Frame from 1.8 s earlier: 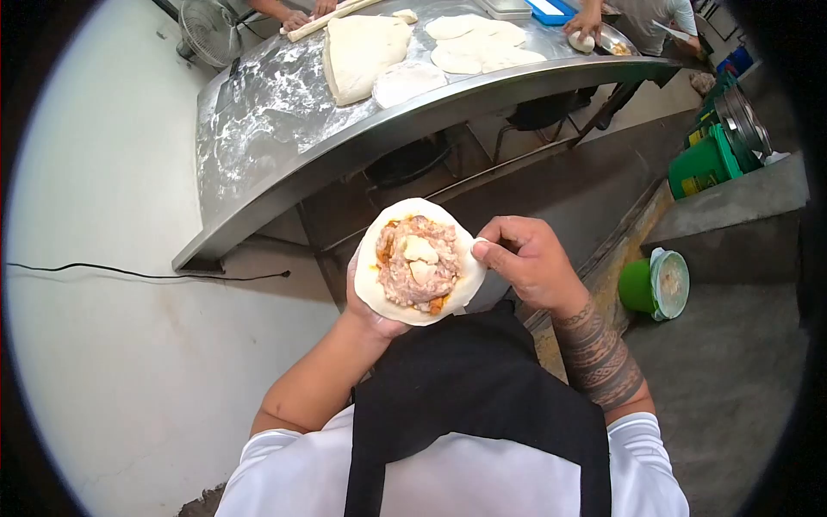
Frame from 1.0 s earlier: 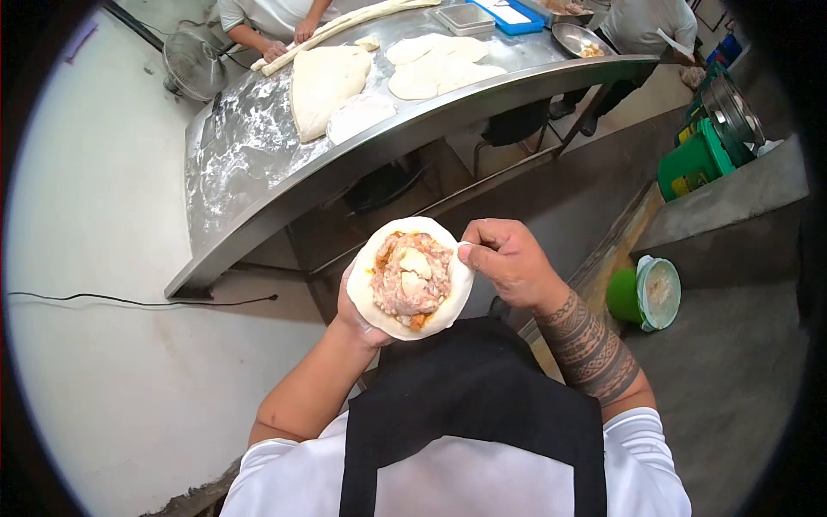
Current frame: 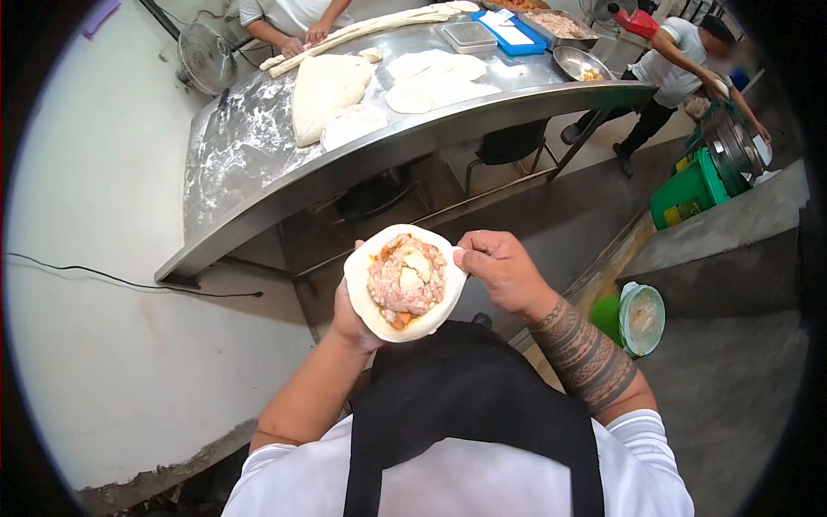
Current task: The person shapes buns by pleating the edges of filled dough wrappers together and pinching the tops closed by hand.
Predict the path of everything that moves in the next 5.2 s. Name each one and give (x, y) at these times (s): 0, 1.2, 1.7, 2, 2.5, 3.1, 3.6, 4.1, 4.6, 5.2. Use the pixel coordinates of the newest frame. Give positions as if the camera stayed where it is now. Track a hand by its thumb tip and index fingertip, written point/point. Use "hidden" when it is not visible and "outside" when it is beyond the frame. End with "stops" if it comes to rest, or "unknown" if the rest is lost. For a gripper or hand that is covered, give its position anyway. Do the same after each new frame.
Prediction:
white meat-filled dough bun: (404, 282) (370, 283) (364, 286) (365, 288) (380, 289) (390, 297) (393, 309) (387, 311) (388, 310) (394, 319)
left hand: (360, 247)/(409, 239) (344, 267)/(375, 255) (334, 263)/(368, 249) (337, 263)/(372, 250) (349, 260)/(393, 252) (356, 253)/(411, 264) (390, 308)/(411, 284) (388, 308)/(410, 284) (389, 304)/(409, 279) (388, 315)/(405, 288)
right hand: (454, 258)/(455, 272) (410, 279)/(417, 294) (406, 279)/(412, 288) (409, 276)/(415, 284) (428, 275)/(433, 282) (435, 286)/(445, 292) (426, 301)/(436, 298) (419, 305)/(428, 304) (416, 301)/(427, 301) (420, 306)/(430, 309)

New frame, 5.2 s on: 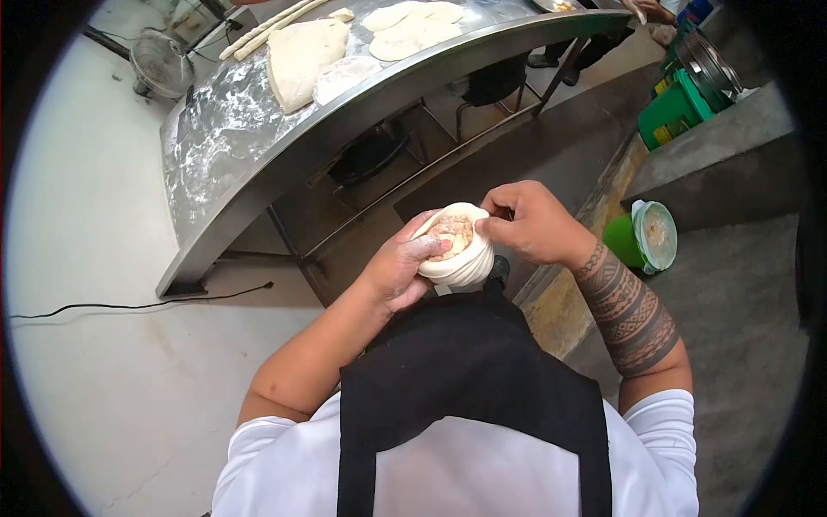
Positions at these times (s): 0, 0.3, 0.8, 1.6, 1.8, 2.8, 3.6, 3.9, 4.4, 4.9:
white meat-filled dough bun: (455, 246) (460, 247) (456, 245) (465, 251) (466, 243) (489, 206) (508, 202) (536, 201) (558, 202) (544, 212)
left hand: (449, 242)/(454, 213) (454, 244)/(461, 213) (446, 227)/(454, 212) (465, 232)/(474, 214) (456, 218)/(466, 206) (435, 129)/(497, 159) (433, 152)/(509, 157) unknown
right hand: (483, 223)/(492, 226) (488, 226)/(498, 230) (484, 228)/(493, 232) (498, 233)/(509, 232) (495, 231)/(505, 233) (529, 190)/(536, 193) (545, 188)/(550, 190) (566, 182)/(571, 184) (588, 176)/(592, 181) (574, 183)/(578, 183)

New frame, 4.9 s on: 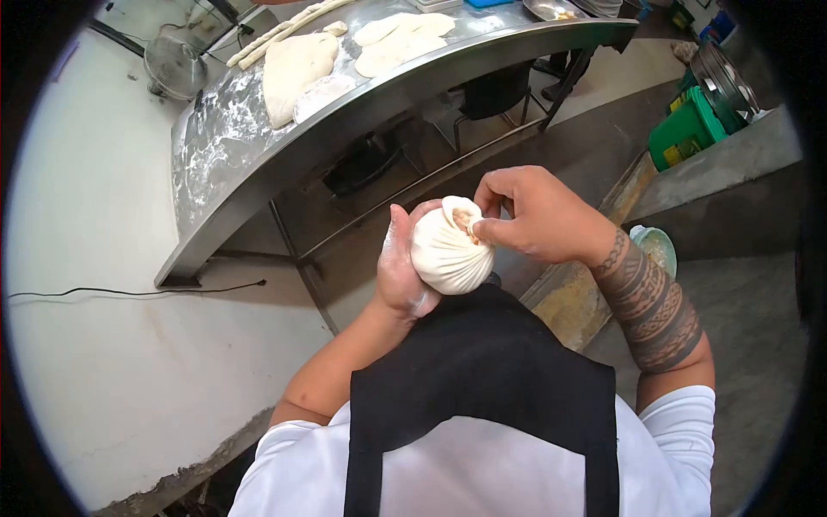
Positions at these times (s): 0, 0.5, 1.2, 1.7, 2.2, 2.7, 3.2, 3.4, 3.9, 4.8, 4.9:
white meat-filled dough bun: (452, 247) (401, 259) (342, 271) (322, 270) (308, 272) (285, 287) (275, 304) (272, 314) (277, 318) (399, 260) (416, 241)
left hand: (383, 206)/(451, 198) (338, 213)/(409, 209) (292, 237)/(355, 228) (269, 235)/(334, 225) (273, 225)/(339, 230) (249, 229)/(325, 238) (253, 229)/(314, 260) (255, 232)/(316, 274) (254, 239)/(320, 280) (348, 198)/(441, 212) (350, 189)/(449, 190)
right hand: (484, 218)/(496, 216) (432, 233)/(446, 229) (358, 256)/(377, 253) (339, 260)/(360, 258) (321, 262)/(324, 249) (295, 287)/(298, 271) (295, 332)/(280, 318) (296, 351)/(279, 335) (300, 342)/(270, 336) (420, 283)/(409, 263) (444, 258)/(440, 236)

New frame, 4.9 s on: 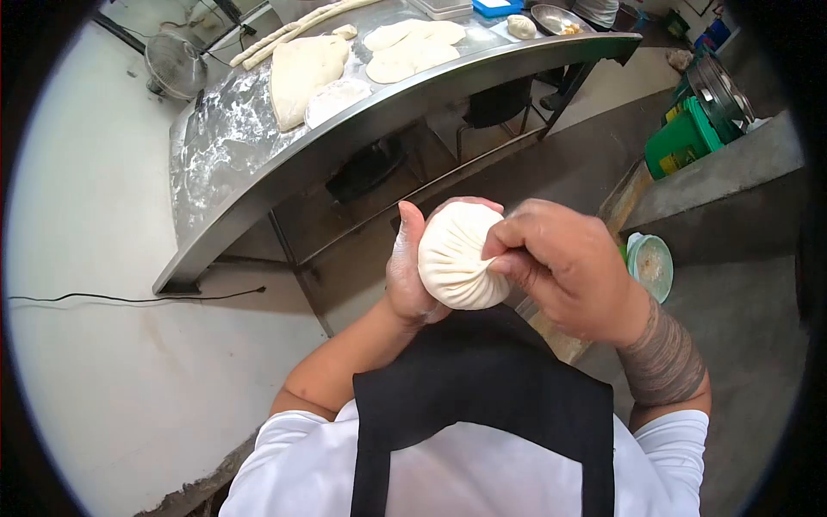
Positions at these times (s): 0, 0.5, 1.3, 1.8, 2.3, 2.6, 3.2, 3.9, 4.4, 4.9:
white meat-filled dough bun: (465, 255) (542, 224) (468, 239) (402, 259) (369, 271) (362, 283) (438, 246) (532, 195) (632, 105) (584, 101)
left hand: (390, 199)/(488, 204) (462, 167)/(549, 163) (410, 200)/(480, 199) (355, 209)/(427, 214) (327, 206)/(404, 227) (347, 207)/(418, 236) (407, 180)/(478, 202) (461, 142)/(536, 157) (584, 104)/(561, 70) (495, 84)/(526, 71)
right hand: (499, 272)/(499, 252) (558, 214)/(544, 179) (576, 301)/(582, 313) (621, 189)/(561, 165) (429, 279)/(419, 262) (407, 300)/(385, 280) (482, 263)/(477, 240) (628, 210)/(600, 98) (672, 120)/(610, 67) (646, 102)/(589, 58)

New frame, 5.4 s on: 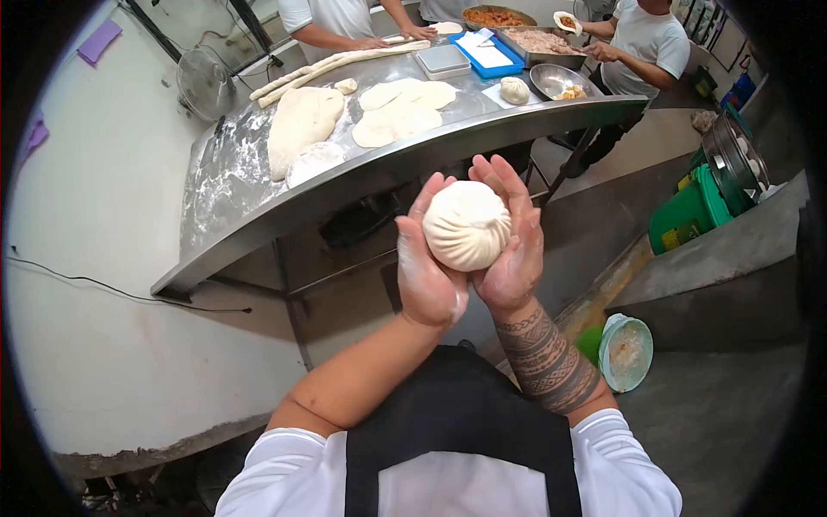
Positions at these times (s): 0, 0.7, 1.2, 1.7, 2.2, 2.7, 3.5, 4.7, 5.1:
white meat-filled dough bun: (467, 226) (474, 234) (494, 196) (457, 120) (479, 76) (473, 87) stops
left hand: (382, 218)/(437, 178) (414, 200)/(479, 193) (484, 220)/(456, 144) (413, 129)/(415, 80) (406, 128)/(402, 111) (409, 132)/(408, 111) (480, 162)/(486, 147) (315, 324)/(319, 313) (299, 319)/(303, 308)
right hand: (551, 211)/(500, 157) (477, 282)/(472, 186) (515, 167)/(476, 167) (471, 92)/(444, 106) (467, 75)/(469, 71) (468, 97)/(471, 76) (545, 348)/(543, 348) (383, 319)/(387, 315) (347, 322)/(349, 318)

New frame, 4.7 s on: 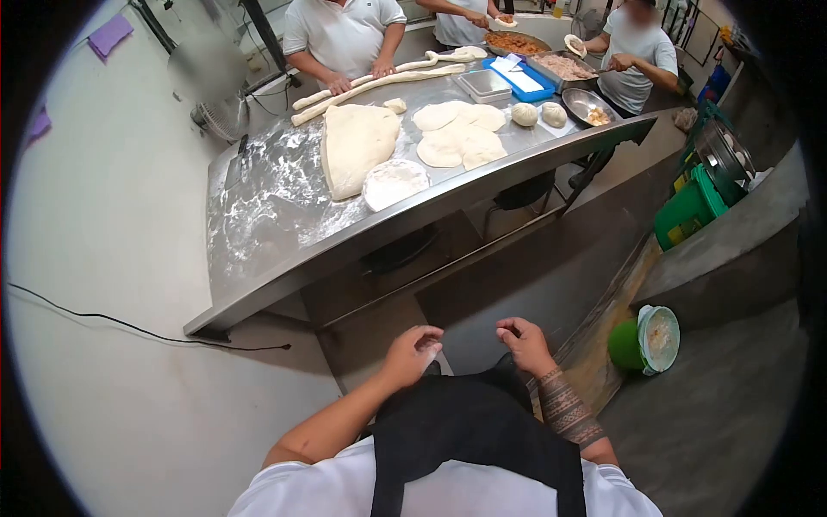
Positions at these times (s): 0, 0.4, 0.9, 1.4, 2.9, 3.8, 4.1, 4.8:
left hand: (438, 348)/(439, 335) (414, 345)/(416, 333) (471, 370)/(475, 320) (513, 329)/(522, 263) (413, 356)/(411, 356) (273, 316)/(268, 306) (215, 300)/(215, 296) (233, 311)/(225, 302)
right hand: (501, 331)/(499, 327) (476, 339)/(472, 335) (509, 339)/(502, 355) (520, 304)/(486, 307) (553, 302)/(548, 308) (488, 353)/(495, 353) (493, 378)/(502, 378) (463, 355)/(465, 360)

